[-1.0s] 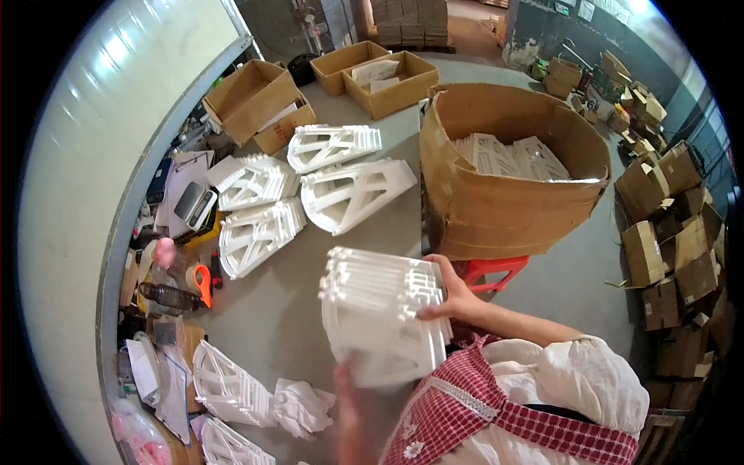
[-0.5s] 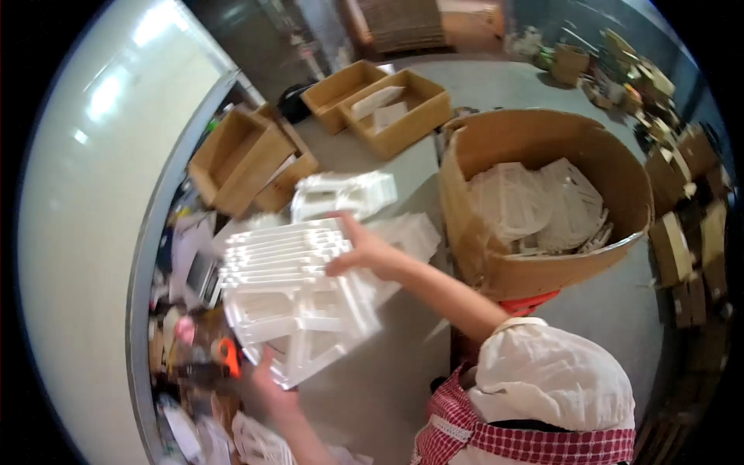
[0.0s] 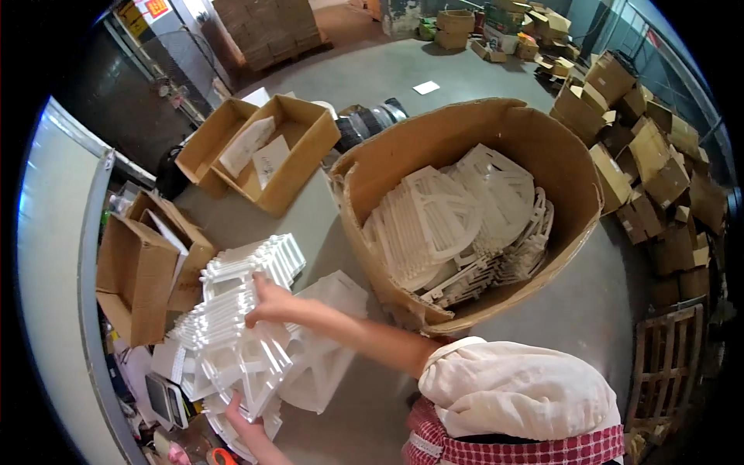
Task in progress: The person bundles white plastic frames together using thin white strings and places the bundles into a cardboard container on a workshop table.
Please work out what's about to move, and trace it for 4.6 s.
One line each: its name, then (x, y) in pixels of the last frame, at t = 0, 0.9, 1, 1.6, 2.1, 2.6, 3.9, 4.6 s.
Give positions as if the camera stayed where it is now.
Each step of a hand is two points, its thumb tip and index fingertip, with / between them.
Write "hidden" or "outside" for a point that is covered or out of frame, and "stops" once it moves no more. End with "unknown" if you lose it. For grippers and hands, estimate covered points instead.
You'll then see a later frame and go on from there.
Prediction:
stack of white plastic frames: (236, 337) (243, 359) (243, 359) (239, 367) (236, 344) (231, 337) (250, 363) (250, 363)
left hand: (232, 393)/(234, 385) outside outside outside outside outside outside (528, 449)/(522, 453)
right hand: (249, 324)/(258, 274) (332, 442)/(312, 449) (367, 456)/(349, 463) (270, 382)/(245, 380) (280, 343)/(246, 347) (270, 329)/(237, 331) outside outside

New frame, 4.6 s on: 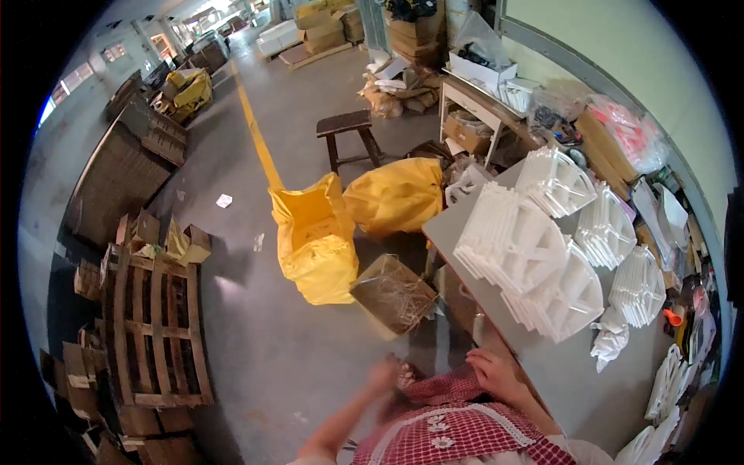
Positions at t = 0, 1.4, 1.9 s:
left hand: (399, 371)/(402, 360) (310, 281)/(306, 284) (316, 286)/(309, 293)
right hand: (474, 368)/(469, 362) (430, 235)/(429, 224) (432, 234)/(435, 222)

